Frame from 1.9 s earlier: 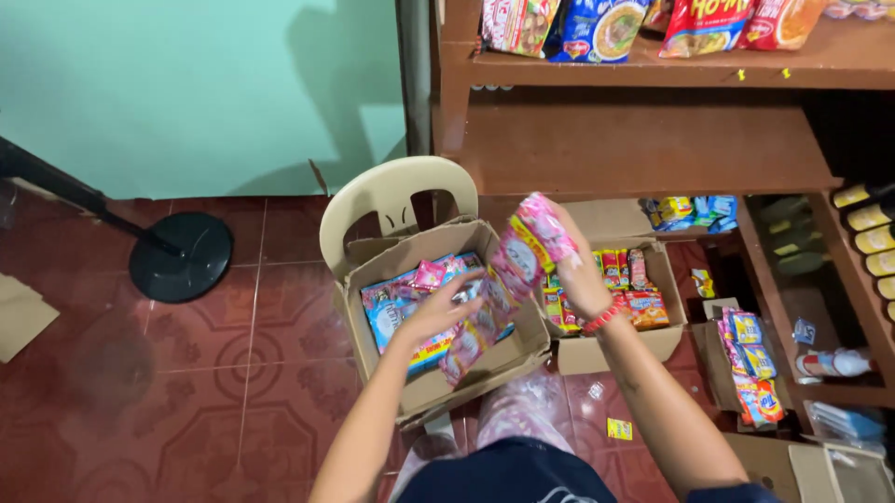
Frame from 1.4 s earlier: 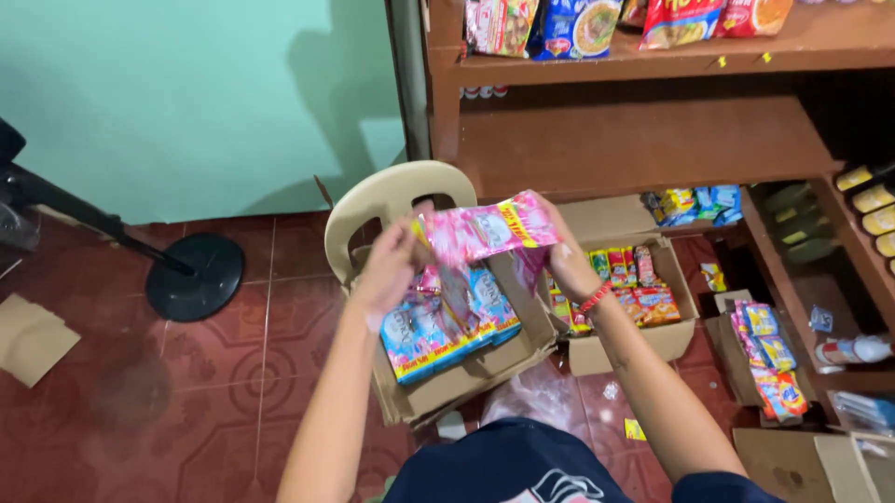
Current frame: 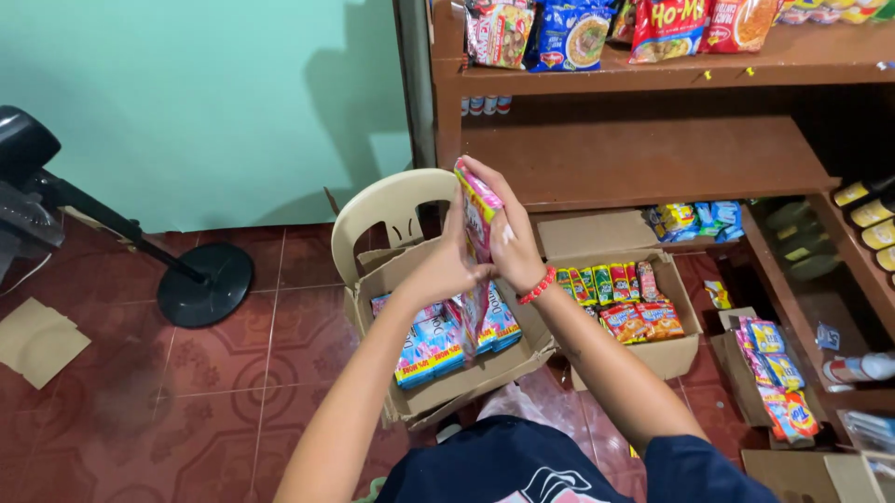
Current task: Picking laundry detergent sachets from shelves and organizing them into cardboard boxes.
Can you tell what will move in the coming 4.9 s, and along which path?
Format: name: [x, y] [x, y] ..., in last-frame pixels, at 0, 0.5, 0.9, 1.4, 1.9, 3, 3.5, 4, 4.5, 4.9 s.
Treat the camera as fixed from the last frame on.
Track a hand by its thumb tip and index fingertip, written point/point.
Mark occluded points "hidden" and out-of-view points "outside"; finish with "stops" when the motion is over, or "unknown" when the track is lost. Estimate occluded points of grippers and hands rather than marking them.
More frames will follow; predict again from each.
pink Downy sachet strip: [477, 238] [492, 262] [507, 259] [482, 286] [455, 328] [465, 435] [458, 439] [462, 409] [467, 398] [467, 398]
pink Surf sachet strip: hidden hidden hidden hidden hidden [435, 323] [435, 323] [435, 323] [424, 310] [439, 291]
left hand: [500, 272]/[457, 178] [512, 260]/[486, 197] [539, 261]/[518, 211] [492, 251]/[486, 231] [379, 322]/[366, 299] [414, 447]/[411, 453] [427, 460]/[433, 442] [425, 414]/[429, 398] [398, 323]/[403, 295] [423, 286]/[435, 257]
right hand: [502, 204]/[474, 160] [502, 278]/[480, 207] [512, 303]/[501, 295] [545, 313]/[488, 319] [543, 320]/[547, 302] [515, 378]/[515, 378] [501, 393]/[500, 384] [450, 346]/[458, 332] [463, 339]/[451, 324] [497, 295]/[476, 277]

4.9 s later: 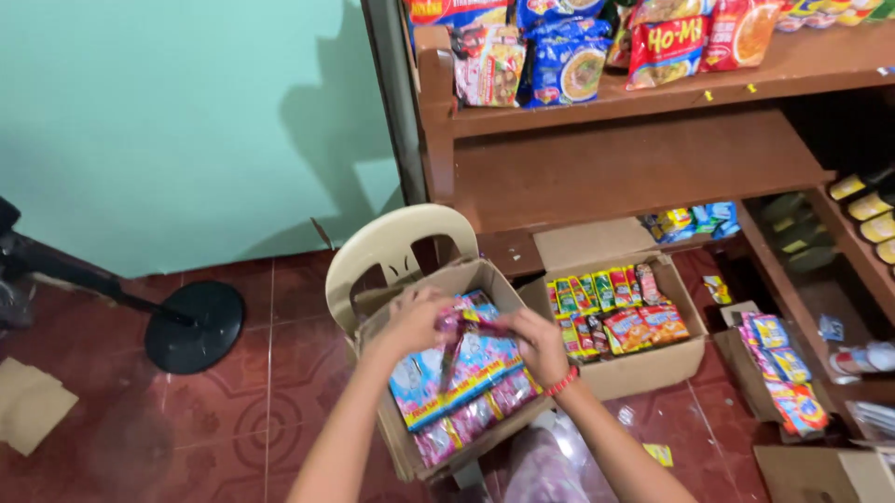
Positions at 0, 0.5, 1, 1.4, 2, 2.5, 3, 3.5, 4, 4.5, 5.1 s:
pink Surf sachet strip: [461, 335] [468, 355] [464, 343] [466, 343] [450, 332] [447, 324] [495, 331] [519, 354] [530, 365] [497, 358] [542, 351]
left hand: [446, 332]/[454, 302] [477, 359]/[481, 336] [449, 325]/[447, 320] [446, 333]/[448, 324] [459, 313]/[464, 306] [466, 310]/[477, 304] [495, 311]/[494, 302] [482, 348]/[509, 334] [526, 350]/[531, 345] [448, 362]/[444, 365] [509, 372]/[504, 341]
right hand: [520, 337]/[499, 322] [522, 322]/[505, 308] [530, 336]/[526, 306] [539, 323]/[540, 290] [515, 337]/[520, 303] [482, 336]/[486, 306] [526, 321]/[525, 315] [546, 330]/[540, 333] [570, 337]/[561, 342] [601, 301]/[585, 309] [579, 353]/[568, 322]

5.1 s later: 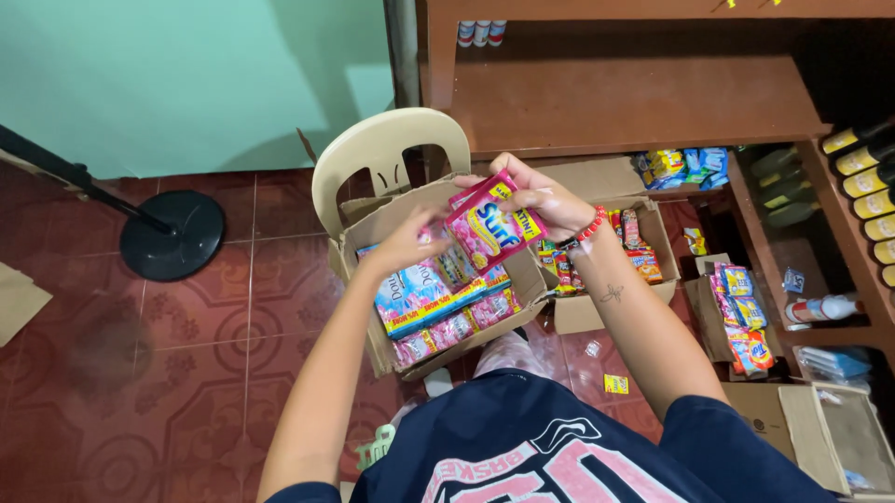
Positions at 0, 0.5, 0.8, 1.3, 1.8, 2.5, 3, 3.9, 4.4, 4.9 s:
pink Surf sachet strip: [485, 231] [491, 243] [481, 275] [462, 344] [458, 365] [447, 357] [462, 336] [468, 332] [468, 332] hidden
small pink Del sachet: [405, 246] [405, 246] [405, 246] [405, 246] [405, 246] [405, 246] [406, 258] [404, 342] [414, 344] hidden
left hand: [449, 247]/[449, 219] [465, 249]/[464, 221] [436, 305]/[438, 297] [410, 357]/[422, 333] [405, 381]/[425, 343] [404, 386]/[423, 367] [392, 345]/[398, 332] [393, 360]/[390, 349] [425, 375]/[416, 374] [577, 336]/[588, 329]
right hand: [502, 208]/[494, 175] [498, 198]/[482, 173] [510, 227]/[502, 211] [505, 301]/[491, 290] [495, 312]/[495, 304] [481, 325]/[476, 320] [404, 309]/[392, 270] [426, 369]/[410, 362] [451, 344]/[443, 338] [613, 362]/[619, 369]

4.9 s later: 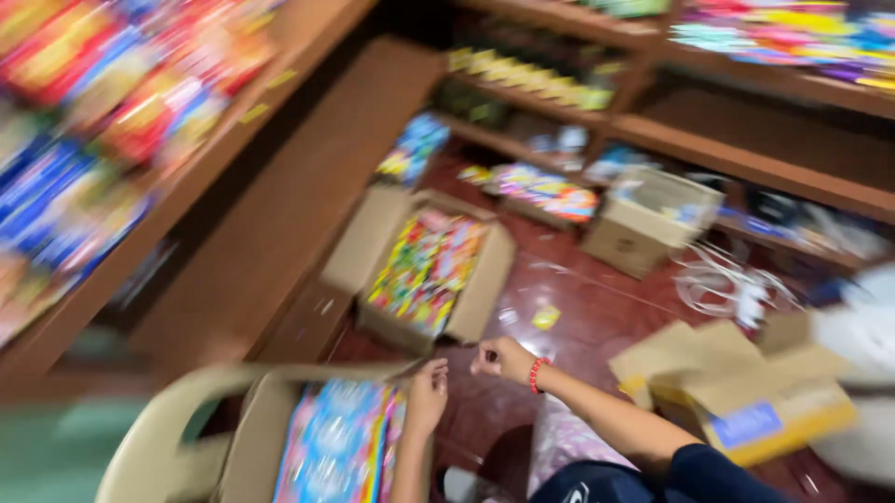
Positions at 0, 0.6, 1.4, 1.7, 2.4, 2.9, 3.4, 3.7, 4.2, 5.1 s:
blue Downy sachet strip: hidden outside outside outside outside outside outside outside outside [675, 166]
left hand: [441, 376]/[443, 362] [722, 303]/[734, 305] outside outside outside outside outside outside outside [622, 176]/[625, 173]
right hand: [474, 368]/[483, 365] [780, 314]/[768, 322] outside outside outside outside outside outside outside [733, 128]/[698, 129]

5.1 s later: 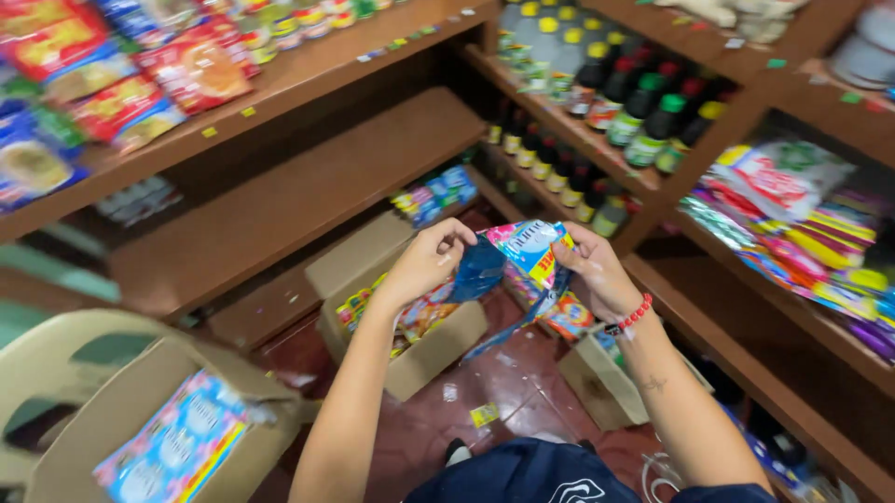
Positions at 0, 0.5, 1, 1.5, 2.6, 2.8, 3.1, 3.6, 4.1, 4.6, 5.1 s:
blue Downy sachet strip: [515, 263] [302, 316] [249, 305] [117, 255] [174, 257] [161, 270] [153, 289] [152, 277] [5, 302] [144, 371] [237, 449]
left hand: [464, 250]/[473, 250] [292, 295]/[273, 250] [223, 263]/[224, 234] [100, 241]/[110, 198] [85, 226]/[84, 202] [87, 229]/[84, 205] [77, 232]/[72, 215] [55, 229]/[66, 221] [47, 242]/[63, 234] [26, 386]/[25, 379] outside/[175, 500]
right hand: [556, 246]/[541, 235] [328, 294]/[302, 253] [260, 232]/[258, 209] [155, 214]/[159, 215] [281, 284]/[273, 294] [292, 282]/[274, 290] [297, 321]/[307, 320] [289, 315]/[282, 301] [251, 319]/[227, 313] [292, 316]/[294, 314] [312, 387]/[303, 367]

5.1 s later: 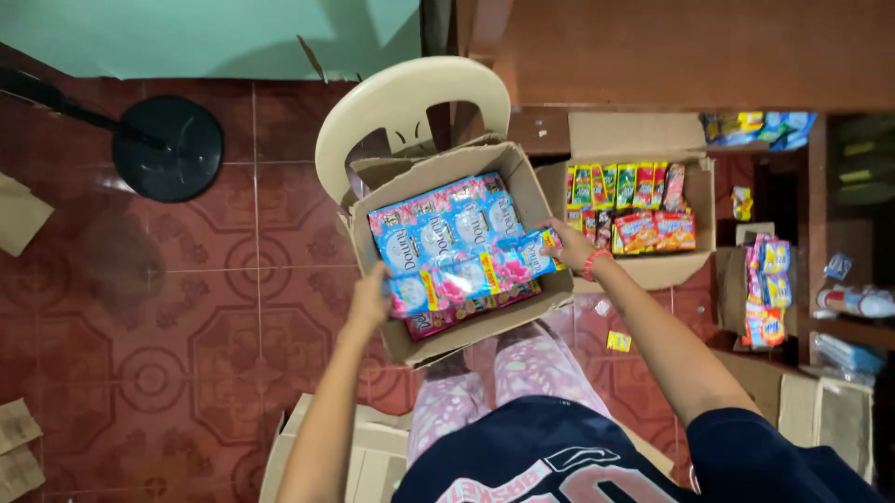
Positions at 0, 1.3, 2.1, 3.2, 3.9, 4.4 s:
blue Downy sachet strip: [473, 275] [482, 314] [486, 306] [508, 324] hidden hidden
left hand: [386, 293]/[388, 273] [450, 369]/[451, 352] [450, 352]/[448, 347] [667, 309]/[662, 311] outside outside
right hand: [538, 250]/[539, 226] [527, 316]/[509, 300] [529, 315]/[528, 304] [692, 343]/[693, 346] outside outside

